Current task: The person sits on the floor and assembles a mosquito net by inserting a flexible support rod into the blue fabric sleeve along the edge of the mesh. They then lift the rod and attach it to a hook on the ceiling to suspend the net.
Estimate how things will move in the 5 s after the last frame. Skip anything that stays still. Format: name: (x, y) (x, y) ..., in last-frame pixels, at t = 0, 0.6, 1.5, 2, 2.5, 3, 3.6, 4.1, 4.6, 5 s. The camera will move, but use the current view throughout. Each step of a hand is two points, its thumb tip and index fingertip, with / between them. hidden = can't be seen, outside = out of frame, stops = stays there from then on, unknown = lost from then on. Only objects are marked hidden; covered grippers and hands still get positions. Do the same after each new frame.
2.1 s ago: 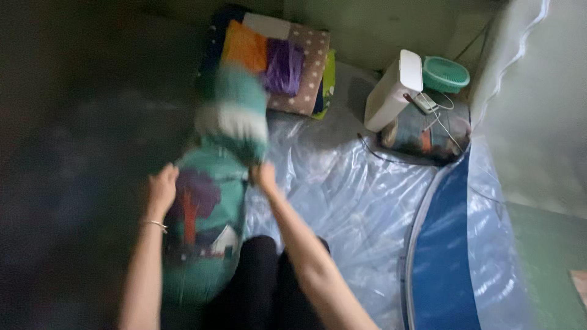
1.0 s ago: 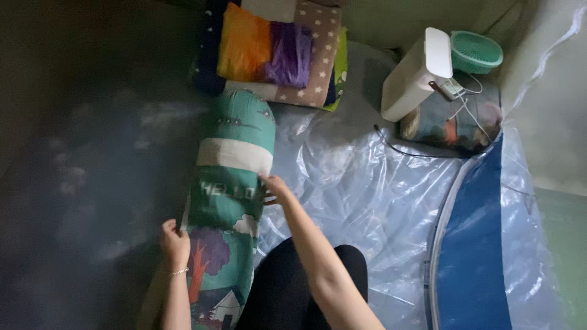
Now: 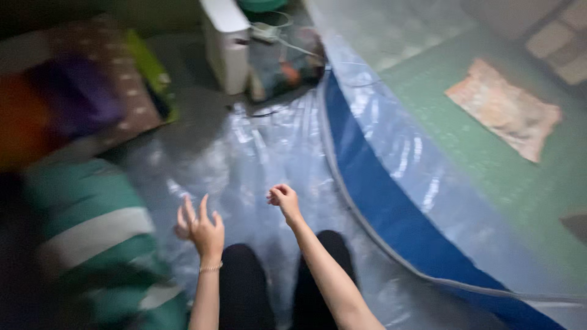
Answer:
white mosquito net with blue border: (399, 211) (387, 196) (362, 150) (368, 165) (374, 185) (376, 210) (379, 211) (373, 192) (370, 182) (375, 180)
left hand: (215, 215)/(207, 199) (292, 158)/(291, 150) (303, 125)/(303, 117) (302, 127)/(303, 120) (305, 135)/(305, 123) (308, 156)/(309, 145) (347, 215)/(341, 194) (347, 205)/(328, 183) (398, 263)/(390, 248) (407, 252)/(402, 247)
right hand: (273, 189)/(271, 191) (338, 180)/(343, 174) (325, 88)/(329, 94) (326, 98)/(328, 104) (325, 134)/(326, 138) (330, 171)/(331, 173) (347, 219)/(347, 218) (387, 261)/(388, 262) (402, 267)/(400, 266) (420, 274)/(425, 270)

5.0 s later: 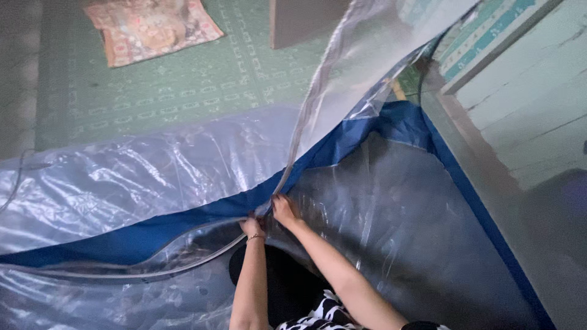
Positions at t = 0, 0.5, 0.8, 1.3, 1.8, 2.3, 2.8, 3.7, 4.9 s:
white mosquito net with blue border: (147, 234) (144, 234) (133, 225) (134, 223) (138, 233) (149, 248) (157, 201) (149, 225) (130, 231)
left hand: (251, 204)/(247, 203) (243, 200)/(267, 190) (282, 162)/(289, 160) (293, 119)/(293, 112) (267, 105)/(284, 102) (279, 103)/(291, 95) (282, 37)/(298, 53) (235, 94)/(249, 108) outside
right hand: (273, 201)/(271, 195) (288, 167)/(286, 163) (287, 150)/(289, 144) (296, 124)/(301, 117) (294, 99)/(296, 98) (323, 15)/(331, 23) outside/(336, 7) outside outside

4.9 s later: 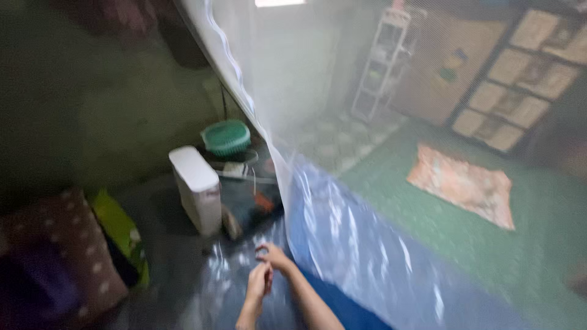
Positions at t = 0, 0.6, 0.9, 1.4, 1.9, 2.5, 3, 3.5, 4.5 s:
white mosquito net with blue border: (367, 298) (360, 219) (349, 216) (345, 211) (339, 202) (324, 173) (318, 171) (306, 154) (284, 83)
left hand: (266, 262)/(270, 271) (261, 230)/(265, 235) (252, 224)/(255, 228) (259, 219)/(262, 223) (264, 214)/(267, 218) (269, 151)/(267, 148) (279, 174)/(277, 175) (265, 136)/(261, 132) (274, 145)/(276, 148)
right hand: (252, 257)/(252, 247) (317, 201)/(324, 197) (300, 183)/(305, 185) (296, 181)/(301, 184) (278, 155)/(281, 161) (252, 129)/(252, 136) (242, 92)/(240, 102) (237, 89)/(233, 97) outside

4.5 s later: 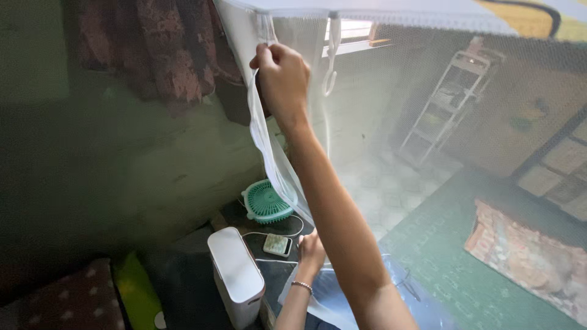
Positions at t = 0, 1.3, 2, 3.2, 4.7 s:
white mosquito net with blue border: (404, 275) outside outside outside outside
left hand: (326, 234)/(328, 234) outside outside outside outside
right hand: (264, 46)/(256, 63) outside outside outside outside

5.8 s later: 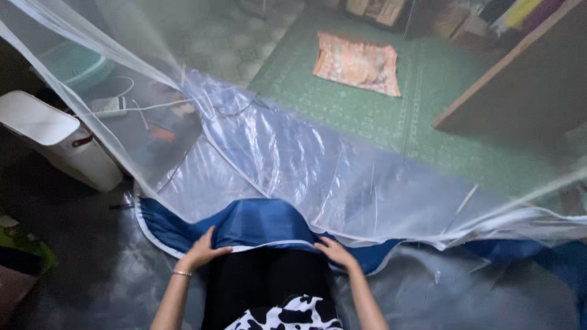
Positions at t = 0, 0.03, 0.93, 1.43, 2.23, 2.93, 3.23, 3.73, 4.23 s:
white mosquito net with blue border: (264, 220) (261, 219) (263, 218) (249, 220) (244, 220) (241, 223) (241, 225) (267, 230) (266, 230)
left hand: (231, 244)/(218, 225) (228, 243)/(217, 226) (236, 222)/(224, 211) (192, 247)/(173, 255) (188, 233)/(185, 236) (167, 237)/(153, 236) (142, 242)/(115, 253) (255, 236)/(248, 214) (254, 241)/(243, 214)
right hand: (311, 242)/(315, 231) (313, 242)/(317, 233) (284, 216)/(299, 197) (278, 242)/(278, 234) (259, 245)/(258, 241) (303, 247)/(303, 246) (323, 253)/(322, 253) (331, 271)/(332, 267) (292, 244)/(291, 230)

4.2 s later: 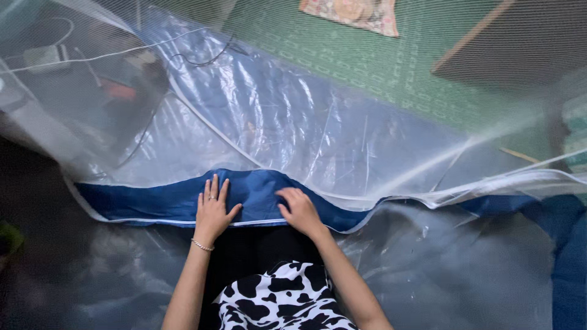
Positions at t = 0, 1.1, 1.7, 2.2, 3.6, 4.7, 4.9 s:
white mosquito net with blue border: (252, 194) (239, 193) (240, 194) (241, 198) (242, 194) (223, 198) (224, 198)
left hand: (240, 206)/(226, 179) (218, 211)/(218, 204) (208, 230)/(215, 220) (204, 237)/(212, 224) (207, 224)/(192, 229) (132, 215)/(130, 224) (125, 219)/(119, 232)
right hand: (280, 207)/(278, 193) (285, 221)/(284, 202) (291, 226)/(282, 219) (298, 230)/(295, 223) (301, 216)/(298, 203) (222, 250)/(213, 224) (222, 250)/(213, 224)

